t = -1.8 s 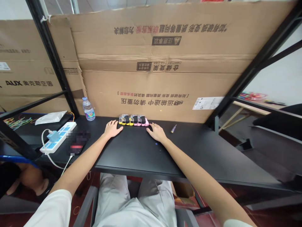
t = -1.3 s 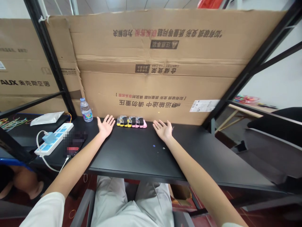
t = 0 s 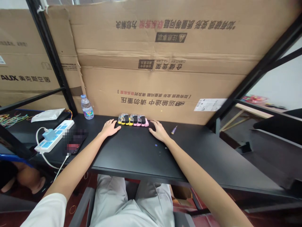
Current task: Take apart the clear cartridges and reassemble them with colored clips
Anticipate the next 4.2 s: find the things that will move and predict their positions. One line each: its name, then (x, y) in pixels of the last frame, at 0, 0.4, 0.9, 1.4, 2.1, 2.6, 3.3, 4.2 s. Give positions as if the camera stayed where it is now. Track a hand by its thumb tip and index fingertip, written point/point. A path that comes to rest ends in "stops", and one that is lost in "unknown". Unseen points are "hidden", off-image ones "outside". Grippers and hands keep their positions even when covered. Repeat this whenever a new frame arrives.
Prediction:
purple screwdriver: (174, 131) (174, 131) (174, 131) (174, 131) (176, 130) (147, 127) stops
clear cartridge: (140, 119) (140, 119) (140, 119) (130, 125) (128, 127) (129, 132) (131, 135) (131, 136)
black clip: (143, 120) (143, 120) (143, 120) (136, 126) (134, 131) (137, 134) (140, 138) (139, 138)
left hand: (120, 126)/(117, 121) (120, 127)/(117, 121) (120, 127)/(117, 121) (132, 128)/(134, 123) (130, 126)/(130, 123) (134, 134)/(132, 132) (137, 140)/(137, 136) (137, 140)/(138, 135)
right hand: (150, 128)/(149, 121) (144, 129)/(142, 125) (145, 129)/(142, 125) (137, 134)/(133, 130) (173, 128)/(178, 126) (149, 124)/(144, 125) (146, 125)/(144, 131) (143, 126)/(142, 130)

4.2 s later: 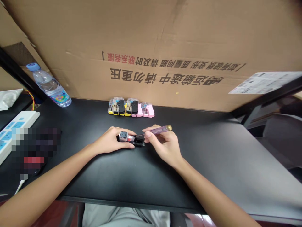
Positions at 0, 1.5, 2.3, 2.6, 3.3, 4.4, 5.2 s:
purple screwdriver: (156, 131) (162, 131) (148, 137) (156, 130) (162, 129) (157, 138) (156, 143)
clear cartridge: (126, 137) (123, 131) (114, 120) (112, 118) (119, 120) (134, 131) (135, 135)
black clip: (138, 142) (136, 136) (126, 124) (125, 122) (131, 124) (141, 137) (143, 139)
small black ring: hidden hidden (129, 143) (139, 137) stops
left hand: (134, 147)/(136, 136) (132, 139)/(131, 129) (123, 122)/(118, 115) (123, 121)/(115, 116) (126, 125)/(124, 114) (134, 137)/(135, 130) (135, 139)/(136, 133)
right hand: (146, 131)/(144, 135) (150, 129)/(147, 132) (137, 139)/(134, 140) (148, 132)/(146, 135) (154, 126)/(149, 129) (145, 135)/(144, 130) (144, 135)/(140, 136)

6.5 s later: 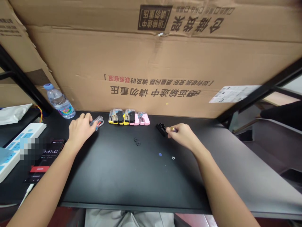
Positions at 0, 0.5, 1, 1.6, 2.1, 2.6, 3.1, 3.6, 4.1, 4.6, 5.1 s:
purple screwdriver: (172, 129) (162, 132) (156, 137) (150, 142) (146, 144) (151, 150) (148, 150) (161, 143) (155, 144) (156, 147) (152, 141)
clear cartridge: (97, 122) (92, 117) (90, 119) stops
black clip: (161, 129) (156, 118) stops
clear cartridge: (116, 115) (116, 115) (116, 115) (114, 116) (122, 130) (130, 140) (125, 140) (125, 143) stops
black clip: (121, 117) (121, 117) (121, 117) (119, 118) (129, 130) (140, 141) (136, 146) (136, 150) stops
left hand: (96, 121)/(91, 121) (96, 124)/(95, 118) (102, 122)/(99, 110) (112, 120)/(118, 114) (124, 132)/(125, 124) (133, 146)/(134, 139) (128, 143)/(126, 137) (133, 154)/(132, 143) stops
right hand: (166, 129)/(171, 138) (157, 131)/(154, 130) (153, 136)/(149, 134) (148, 140)/(143, 137) (142, 141)/(135, 138) (138, 146)/(133, 137) (139, 150)/(138, 146) (162, 133)/(147, 135) (144, 140)/(142, 146) (146, 145)/(142, 151) (142, 133)/(139, 142)

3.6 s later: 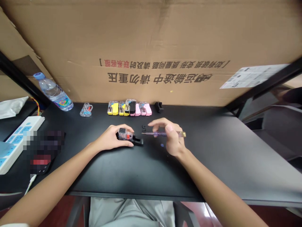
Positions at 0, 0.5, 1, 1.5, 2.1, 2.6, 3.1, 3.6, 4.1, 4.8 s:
purple screwdriver: (164, 134) (157, 135) (158, 138) (153, 132) (156, 137) (152, 133) (159, 131) (157, 130) (160, 128) (149, 141)
clear cartridge: (125, 134) (125, 135) (125, 135) (124, 134) (124, 133) (124, 132) (116, 123) (117, 124) (118, 126) (127, 127)
black clip: (137, 141) (137, 142) (137, 142) (136, 140) (136, 140) (135, 137) (130, 125) (127, 125) (128, 125) (134, 134)
small black ring: hidden hidden hidden hidden hidden hidden (135, 144) (140, 132) stops
left hand: (134, 146)/(133, 134) (133, 146)/(132, 137) (133, 147)/(133, 137) (133, 145)/(132, 135) (132, 143)/(132, 132) (132, 141)/(132, 130) (126, 128)/(123, 123) (124, 129)/(122, 123) (121, 131)/(120, 125) (131, 133)/(128, 129)
right hand: (166, 123)/(148, 126) (145, 131)/(143, 138) (147, 136)/(143, 142) (142, 124)/(140, 133) (144, 136)/(141, 142) (141, 125)/(139, 135) (148, 126)/(145, 134) (148, 124)/(144, 131) (151, 120)/(147, 125) (136, 138)/(134, 135)

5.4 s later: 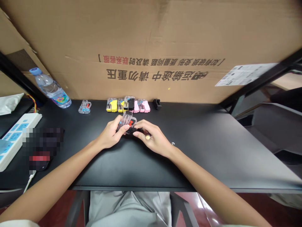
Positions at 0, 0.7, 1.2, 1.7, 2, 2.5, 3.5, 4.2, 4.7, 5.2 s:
purple screwdriver: (147, 135) (150, 134) (150, 136) (152, 133) (168, 114) (183, 110) (141, 111) (141, 118) (155, 126) (175, 113)
clear cartridge: (127, 122) (128, 124) (131, 127) (123, 119) (98, 108) (99, 114) (95, 107) (88, 104) stops
black clip: (133, 130) (134, 133) (139, 132) (134, 127) (159, 110) (166, 112) (162, 103) stops
clear cartridge: (126, 102) (126, 102) (126, 102) (126, 102) (126, 102) (126, 102) (126, 102) (124, 105) (120, 116) (121, 131)
black clip: (131, 104) (131, 104) (131, 104) (131, 104) (131, 104) (131, 104) (130, 105) (130, 107) (135, 119) (133, 133)
left hand: (130, 125)/(127, 125) (130, 129)/(129, 126) (131, 132)/(133, 125) (125, 122)/(124, 120) (102, 108)/(98, 96) (100, 111)/(97, 107) (104, 120)/(97, 109) (118, 118)/(116, 100) (119, 117)/(117, 110) (131, 141)/(122, 131)
right hand: (134, 133)/(133, 131) (137, 129)/(136, 126) (138, 130)/(137, 133) (140, 126)/(137, 126) (164, 112)/(161, 113) (174, 105)/(174, 107) (135, 112)/(133, 100) (135, 113)/(130, 105) (140, 124)/(141, 120) (163, 106)/(154, 108)

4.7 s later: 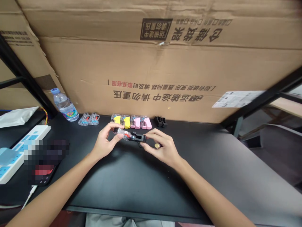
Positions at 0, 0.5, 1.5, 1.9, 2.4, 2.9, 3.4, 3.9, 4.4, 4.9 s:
purple screwdriver: (157, 144) (175, 134) (154, 147) (155, 150) (156, 144) (156, 143) (153, 149) (145, 152) (149, 147) (154, 146)
clear cartridge: (124, 133) (123, 147) (125, 146) (125, 148) (127, 149) (119, 139) (121, 144) (122, 147) (122, 144) (116, 129)
black clip: (138, 137) (135, 150) (137, 153) (137, 156) (139, 155) (133, 141) (130, 140) (131, 142) (130, 140) (125, 137)
left hand: (122, 134)/(121, 127) (133, 158)/(124, 148) (132, 159)/(132, 149) (132, 163)/(134, 150) (136, 162)/(136, 150) (130, 146)/(125, 140) (128, 146)/(126, 143) (128, 147)/(127, 145) (129, 147)/(126, 143) (125, 134)/(117, 128)
right hand: (142, 142)/(143, 138) (163, 126)/(155, 127) (143, 145)/(140, 150) (139, 148)/(140, 157) (142, 136)/(142, 150) (144, 138)/(146, 150) (142, 143)/(138, 147) (136, 150)/(131, 151) (139, 144)/(134, 147) (146, 147)/(142, 153)

